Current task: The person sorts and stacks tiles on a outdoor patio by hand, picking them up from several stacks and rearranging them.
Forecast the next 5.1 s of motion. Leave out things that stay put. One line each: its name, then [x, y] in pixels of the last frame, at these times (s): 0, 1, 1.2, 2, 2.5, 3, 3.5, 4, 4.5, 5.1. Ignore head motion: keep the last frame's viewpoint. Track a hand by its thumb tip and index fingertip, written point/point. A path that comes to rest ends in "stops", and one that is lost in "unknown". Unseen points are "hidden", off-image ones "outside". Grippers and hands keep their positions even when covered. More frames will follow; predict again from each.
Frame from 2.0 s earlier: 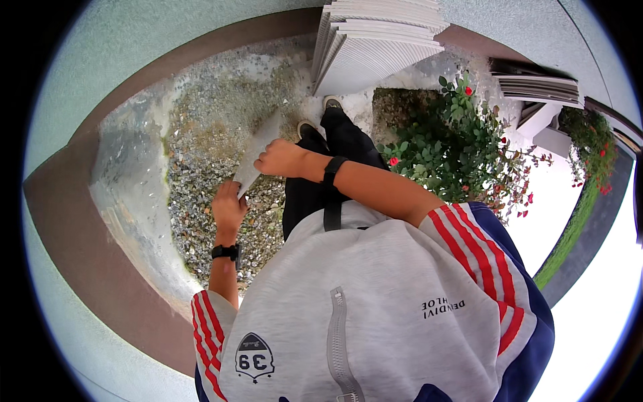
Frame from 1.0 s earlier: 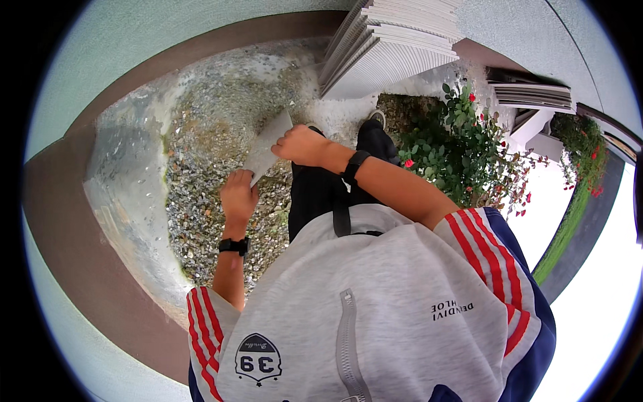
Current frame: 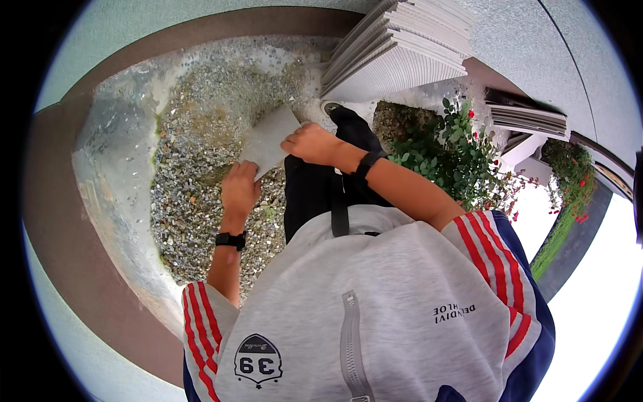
grey rectangular tile: [268, 140] [276, 132] [275, 133] [275, 140] [268, 135] [263, 128] [258, 126] [255, 123] [258, 126] [262, 123]
grey tile with ribbed back: [390, 75] [390, 75] [390, 75] [392, 78] [385, 117] [374, 133] [344, 130] [305, 137] [288, 147] [292, 150]
left hand: [256, 181]/[255, 172] [245, 172]/[240, 169] [241, 170]/[236, 167] [249, 172]/[242, 174] [244, 160]/[232, 164] [238, 148]/[225, 151] [239, 145]/[227, 148] [241, 142]/[225, 147] [247, 149]/[230, 147] [240, 144]/[221, 141]
right hand: [297, 151]/[295, 148] [388, 76]/[406, 52] [414, 73]/[429, 53] [413, 77]/[424, 60] [409, 131]/[407, 125] [400, 151]/[398, 147] [377, 144]/[375, 142] [323, 157]/[321, 156] [293, 168]/[291, 166] [300, 165]/[293, 161]

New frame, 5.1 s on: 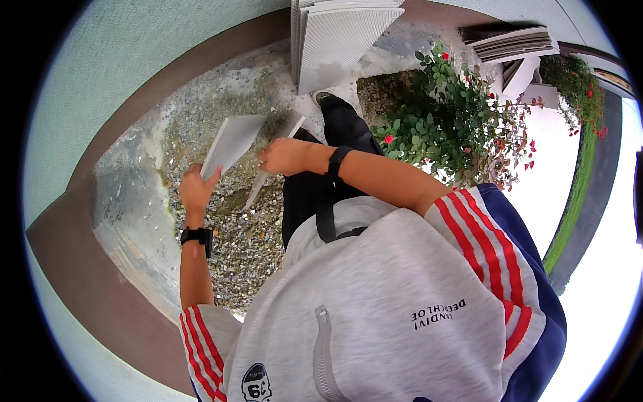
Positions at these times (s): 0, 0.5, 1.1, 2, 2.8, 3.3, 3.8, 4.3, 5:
grey tile with ribbed back: [273, 156] [273, 155] [276, 149] [278, 151] [278, 146] [277, 146] [288, 144] [314, 124] [340, 93]
left hand: [220, 168]/[204, 172] [219, 168]/[203, 170] [220, 168]/[205, 170] [223, 170]/[210, 173] [220, 169]/[206, 172] [230, 174]/[216, 176] [231, 174]/[217, 177] [221, 173]/[210, 175] [218, 176]/[209, 179]
right hand: [280, 168]/[273, 166] [282, 168]/[276, 166] [282, 164]/[275, 163] [284, 168]/[276, 166] [288, 169]/[281, 167] [284, 165]/[279, 164] [296, 161]/[296, 159] [340, 131]/[340, 129] [373, 97]/[365, 91]

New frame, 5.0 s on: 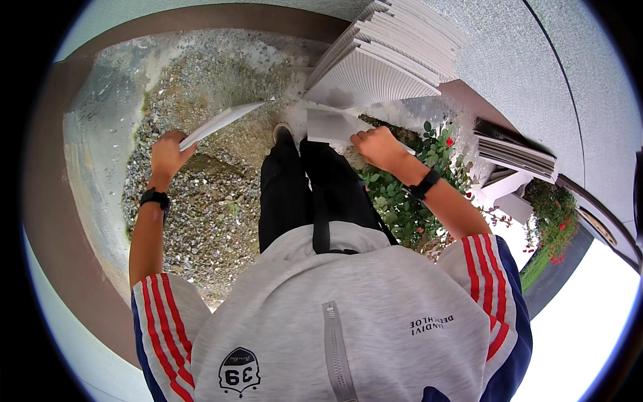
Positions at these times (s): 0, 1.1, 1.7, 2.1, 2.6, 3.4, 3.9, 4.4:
grey rectangular tile: [221, 122] [221, 122] [220, 119] [220, 120] [218, 123] [254, 139] [320, 145] [339, 130]
grey tile with ribbed back: [340, 126] [346, 105] [361, 91] [361, 87] stops
left hand: [193, 143]/[184, 141] [196, 145]/[184, 145] [191, 139]/[180, 140] [193, 141]/[183, 143] [197, 141]/[186, 142] [219, 170]/[219, 167] [293, 160]/[293, 159] [326, 133]/[327, 133]
right hand: [366, 152]/[362, 143] [379, 118]/[385, 114] [397, 86]/[406, 84] [395, 83]/[403, 79] [238, 123]/[218, 108] [293, 160]/[287, 155] [369, 178]/[369, 175] [391, 159]/[393, 157]

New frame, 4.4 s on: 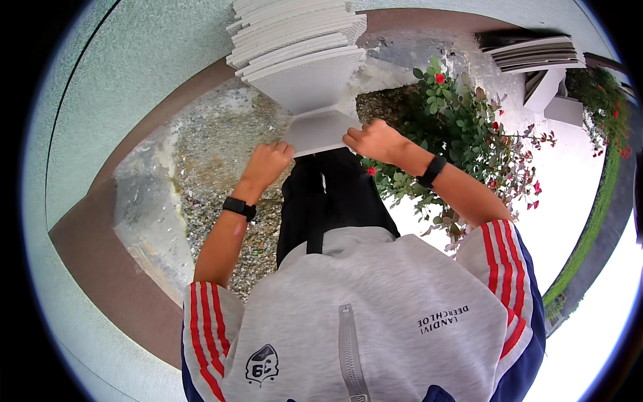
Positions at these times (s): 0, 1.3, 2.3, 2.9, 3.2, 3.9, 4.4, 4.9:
grey rectangular tile: [320, 133] [310, 87] stops
left hand: [284, 156]/[284, 155] [265, 101]/[245, 88] [276, 171]/[272, 162] [413, 260]/[417, 250] [464, 261]/[468, 253] [515, 209]/[514, 202] [529, 173]/[524, 169] [573, 99]/[573, 88]
right hand: [359, 142]/[358, 140] [360, 72]/[362, 54] [357, 241]/[358, 241] [374, 291]/[370, 289] [407, 286]/[404, 283] [484, 259]/[481, 258] [554, 175]/[552, 173] [571, 121]/[569, 115]

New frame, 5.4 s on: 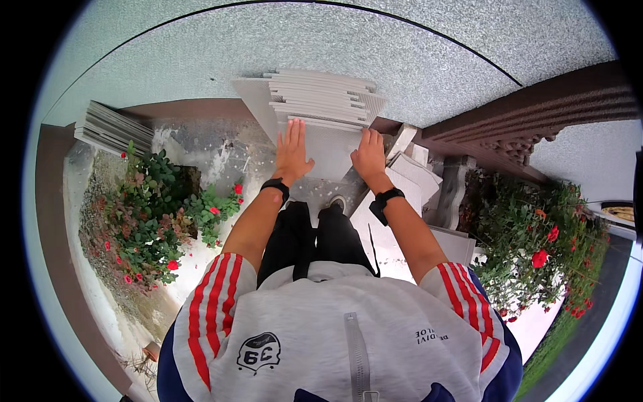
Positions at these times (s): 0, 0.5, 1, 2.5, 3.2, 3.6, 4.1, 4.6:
light grey rectangular tile: [330, 149] [333, 171] [335, 198] [214, 353] [140, 313] [110, 276] [94, 232] [93, 201]
left hand: [311, 159]/[301, 121] [306, 174]/[304, 160] [297, 221]/[295, 221] [201, 380]/[202, 383] [125, 335]/[123, 336] [90, 292]/[88, 293] [72, 243]/[71, 243] [69, 203]/[68, 202]
right hand: [360, 150]/[367, 129] [358, 178]/[361, 170] [351, 210]/[352, 208] [181, 359]/[181, 358] [116, 315]/[116, 314] [89, 277]/[89, 276] [74, 238]/[73, 238] [73, 202]/[72, 200]

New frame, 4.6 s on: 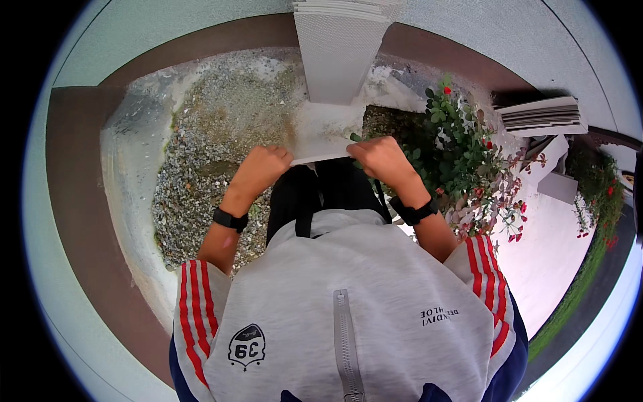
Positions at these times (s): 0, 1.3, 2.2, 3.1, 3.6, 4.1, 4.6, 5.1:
light grey rectangular tile: [320, 154] [344, 57] [349, 40] hidden hidden hidden hidden hidden
bunch of grey tiles: hidden hidden hidden [340, 16] [343, 53] [340, 55] stops
left hand: [287, 165]/[282, 162] [319, 54]/[314, 49] [320, 47]/[329, 20] [338, 37]/[333, 6] [332, 71]/[333, 45] [334, 69]/[337, 45] [339, 76]/[342, 55] [344, 60]/[337, 45]
right hand: [364, 157]/[360, 153] [381, 60]/[379, 56] [373, 59]/[379, 41] [345, 32]/[351, 9] [343, 73]/[347, 46] [343, 73]/[345, 45] [351, 81]/[351, 51] [350, 86]/[350, 56]

